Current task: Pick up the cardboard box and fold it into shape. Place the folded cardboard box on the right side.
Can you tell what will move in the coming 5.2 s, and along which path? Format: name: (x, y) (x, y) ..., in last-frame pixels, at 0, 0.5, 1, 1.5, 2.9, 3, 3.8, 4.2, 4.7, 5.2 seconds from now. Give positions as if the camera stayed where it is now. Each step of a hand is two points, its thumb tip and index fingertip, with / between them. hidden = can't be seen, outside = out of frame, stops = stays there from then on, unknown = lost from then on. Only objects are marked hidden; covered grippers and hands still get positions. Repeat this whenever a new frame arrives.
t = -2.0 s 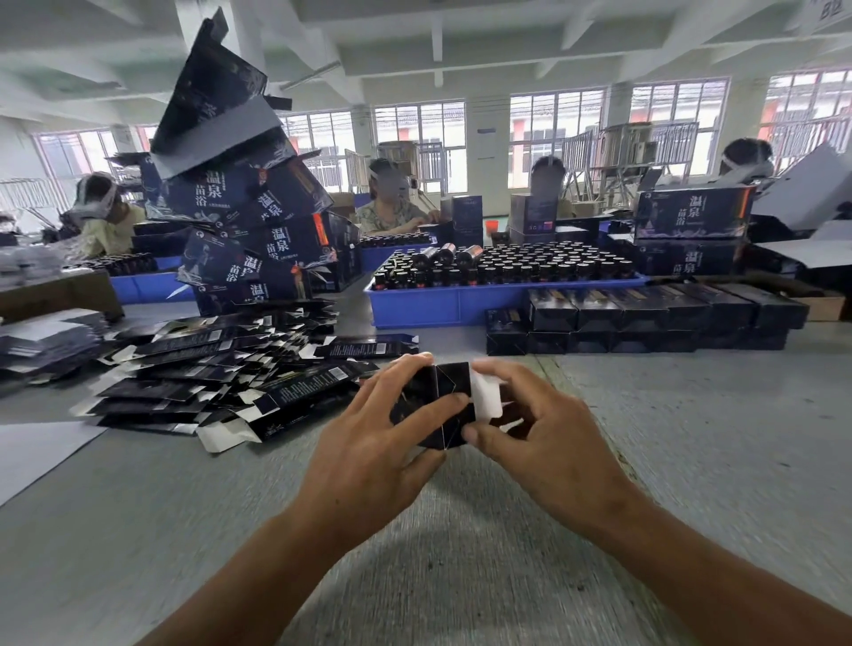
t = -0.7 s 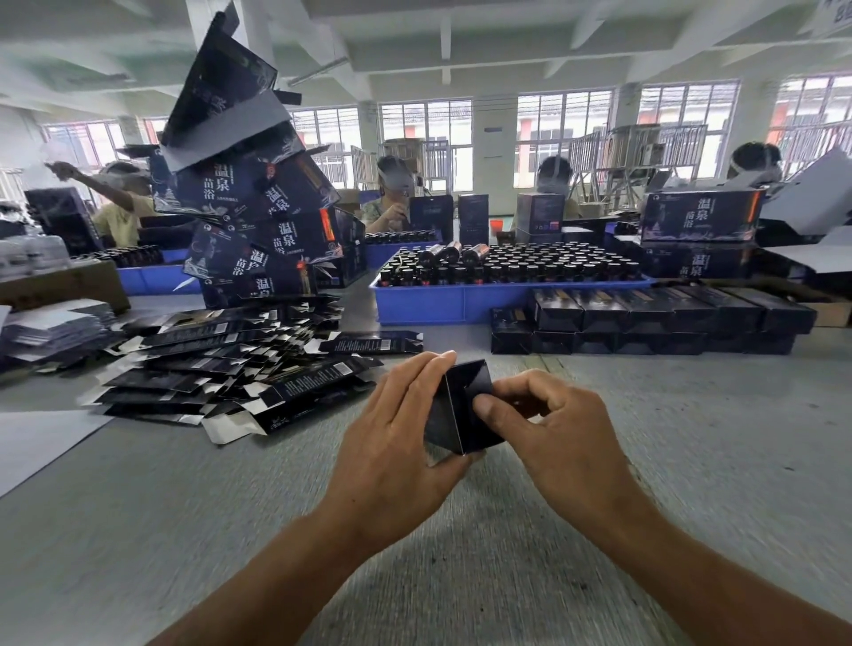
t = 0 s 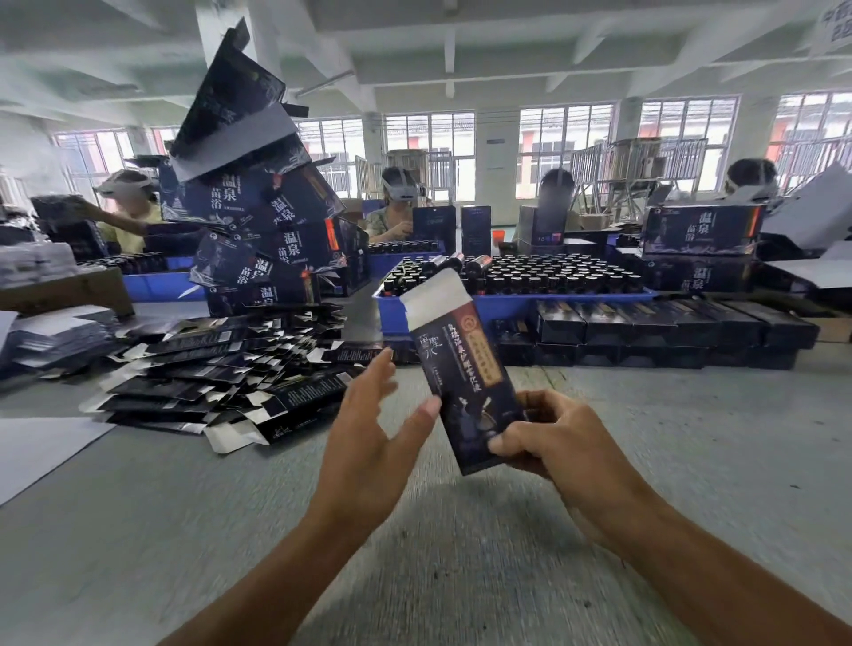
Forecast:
small black cardboard box: (466, 380) (463, 433) (467, 435) (468, 438) (469, 445) (470, 445) (469, 441) (453, 420) (450, 418) (516, 326)
left hand: (435, 402)/(392, 342) (443, 418)/(416, 361) (448, 427)/(434, 356) (448, 429)/(445, 370) (434, 386)/(448, 370) (437, 392)/(445, 379) (450, 416)/(454, 374) (433, 408)/(415, 346) (401, 397)/(389, 383) (444, 439)/(441, 411)
right hand: (493, 452)/(494, 409) (491, 416)/(499, 389) (496, 414)/(503, 389) (493, 409)/(484, 354) (509, 385)/(498, 366) (509, 386)/(495, 364) (502, 403)/(487, 365) (465, 457)/(484, 362) (490, 458)/(461, 391) (520, 354)/(521, 311)

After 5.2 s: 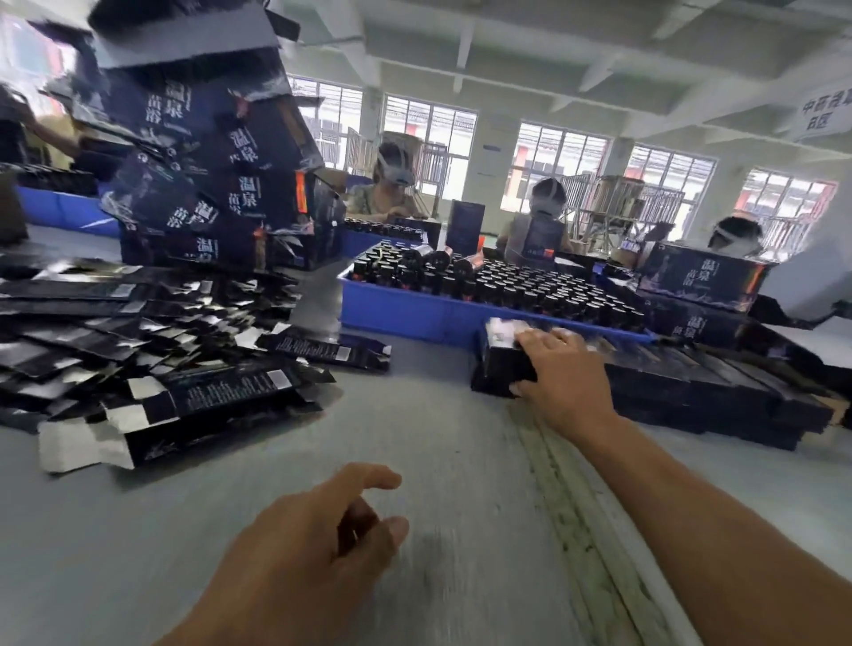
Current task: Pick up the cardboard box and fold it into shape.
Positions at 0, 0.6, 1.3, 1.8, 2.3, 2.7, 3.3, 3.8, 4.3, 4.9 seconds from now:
small black cardboard box: (319, 349) (319, 349) (319, 349) (319, 349) (319, 349) (319, 349) (336, 346) (392, 430) (397, 445) (458, 456)
small black cardboard box: (193, 404) (193, 404) (213, 395) (227, 419) (138, 423) (62, 427) outside stops
left hand: (403, 513)/(406, 469) (347, 470)/(357, 426) (246, 437)/(225, 373) (179, 445)/(255, 395) unknown
right hand: (510, 385)/(519, 333) (438, 429)/(446, 373) (423, 480)/(426, 478) (416, 490)/(428, 502) unknown

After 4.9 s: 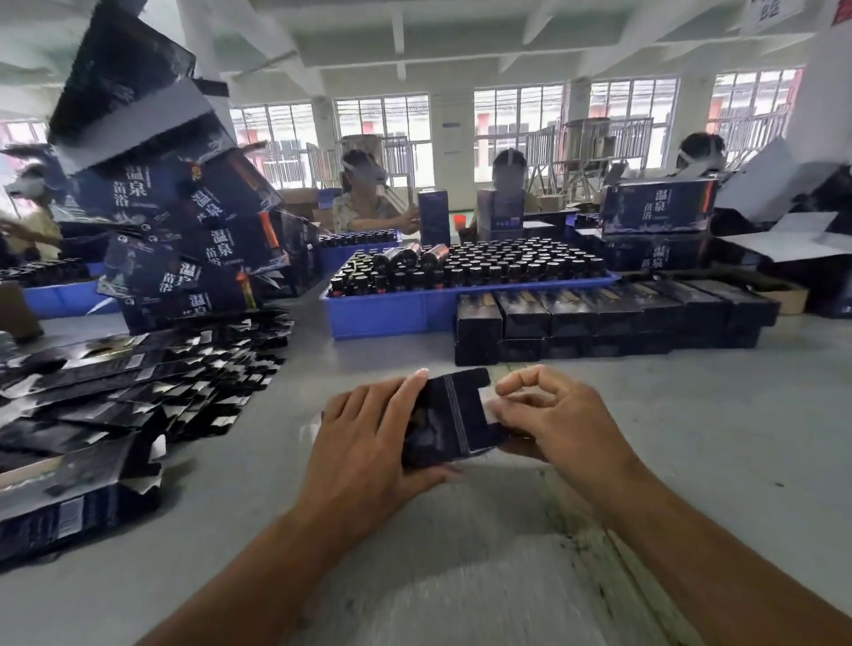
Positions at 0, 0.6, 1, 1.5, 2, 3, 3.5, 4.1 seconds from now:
small black cardboard box: (429, 420) (418, 411) (412, 415) (403, 417) (407, 410) (415, 410) (407, 406) (425, 422)
left hand: (460, 468)/(416, 373) (448, 459)/(449, 379) (438, 455)/(450, 385) (423, 465)/(436, 398) (423, 463)/(435, 404) (429, 457)/(437, 389) (423, 452)/(428, 386) (466, 472)/(417, 360)
right hand: (489, 409)/(498, 400) (484, 411)/(462, 369) (472, 406)/(458, 357) (474, 408)/(460, 356) (479, 399)/(450, 366) (449, 426)/(451, 365) (467, 404)/(449, 364) (453, 413)/(450, 393)

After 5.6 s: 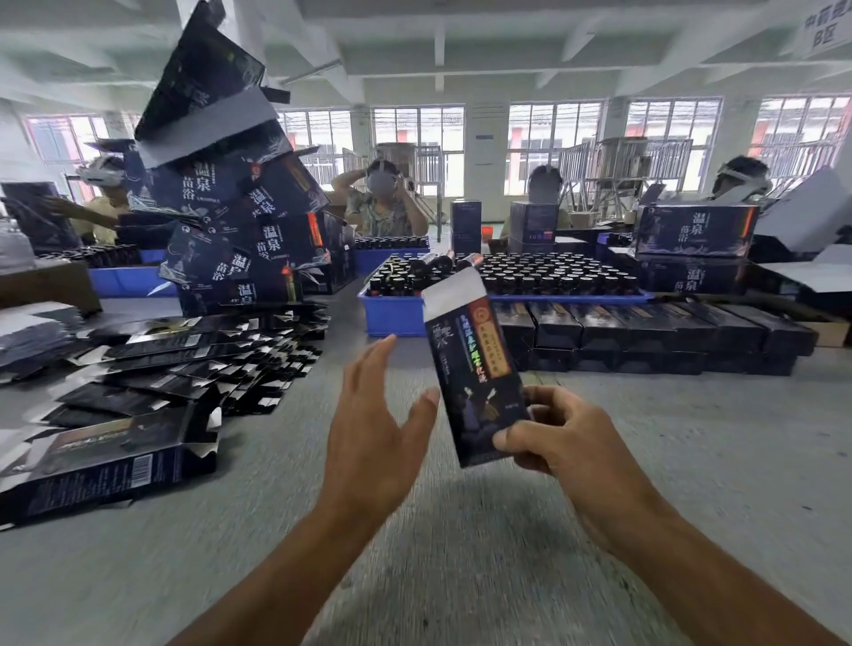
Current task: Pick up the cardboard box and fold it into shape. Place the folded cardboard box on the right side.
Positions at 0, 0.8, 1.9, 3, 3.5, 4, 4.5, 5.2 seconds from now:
small black cardboard box: (477, 377) (480, 433) (482, 437) (482, 440) (481, 440) (444, 414) (437, 413) (461, 338)
left hand: (437, 392)/(395, 332) (474, 412)/(443, 365) (453, 389)/(468, 376) (446, 387)/(457, 358) (449, 391)/(454, 371) (425, 400)/(392, 336) (370, 435)/(372, 425) (384, 423)/(376, 412)
right hand: (491, 443)/(503, 396) (498, 416)/(514, 390) (521, 387)/(524, 354) (520, 391)/(506, 372) (518, 390)/(505, 374) (456, 483)/(466, 385) (456, 428)/(446, 402) (457, 368)/(463, 328)

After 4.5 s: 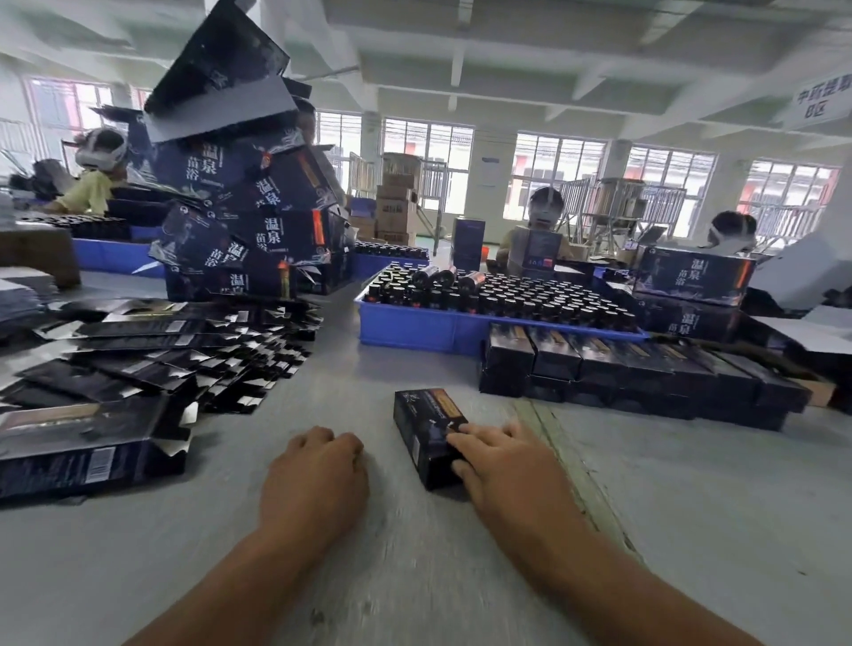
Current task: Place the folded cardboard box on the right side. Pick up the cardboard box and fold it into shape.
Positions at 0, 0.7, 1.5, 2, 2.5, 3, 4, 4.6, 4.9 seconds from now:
small black cardboard box: (431, 434) (458, 356) (463, 361) stops
small black cardboard box: (73, 446) (73, 446) (69, 450) (322, 468) (368, 487) (395, 476) (431, 452) (447, 444) (451, 440)
left hand: (357, 449)/(359, 438) (372, 438)/(364, 425) (272, 402)/(256, 374) (426, 477)/(403, 450) (396, 529)/(375, 442) (422, 524)/(401, 412) (462, 513)/(444, 396) (479, 510)/(472, 389) (480, 499)/(493, 412)
right hand: (450, 452)/(441, 423) (450, 387)/(460, 346) unknown

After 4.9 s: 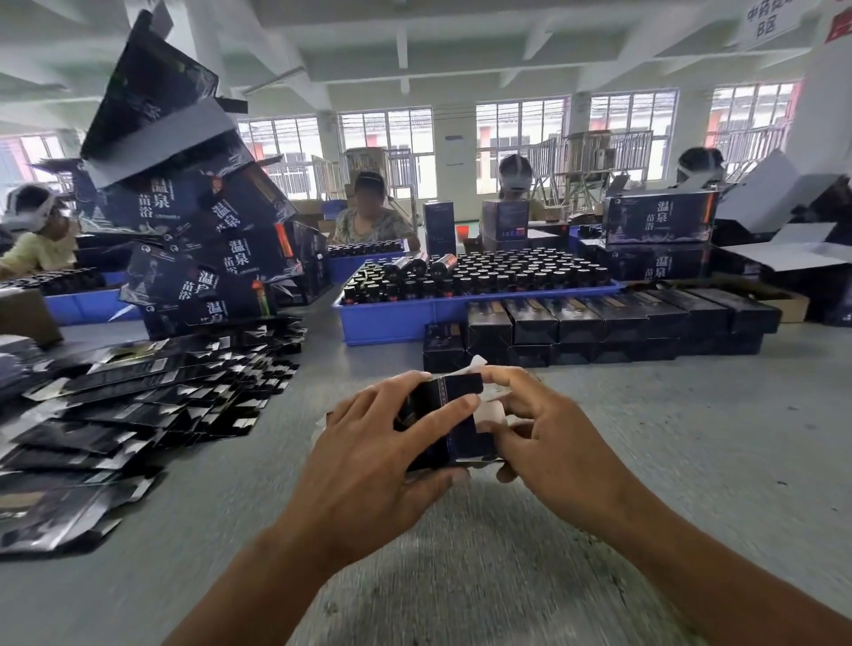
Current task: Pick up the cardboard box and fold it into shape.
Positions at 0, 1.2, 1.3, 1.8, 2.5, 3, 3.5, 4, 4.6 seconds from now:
small black cardboard box: (429, 424) (419, 416) (418, 416) (423, 416) (428, 413) (450, 422) (450, 421) (462, 368) (452, 436)
left hand: (462, 473)/(463, 390) (442, 463)/(447, 394) (435, 463)/(441, 396) (448, 463)/(448, 398) (453, 454)/(441, 373) (473, 469)/(442, 370) (474, 467)/(441, 367) (404, 417)/(383, 345) (438, 424)/(406, 363)
right hand: (480, 419)/(465, 363) (462, 420)/(455, 378) (447, 458)/(450, 378) (461, 439)/(460, 380) (472, 410)/(467, 368) (470, 416)/(468, 405) (467, 415)/(468, 396) (479, 436)/(482, 389) (474, 416)/(486, 365)

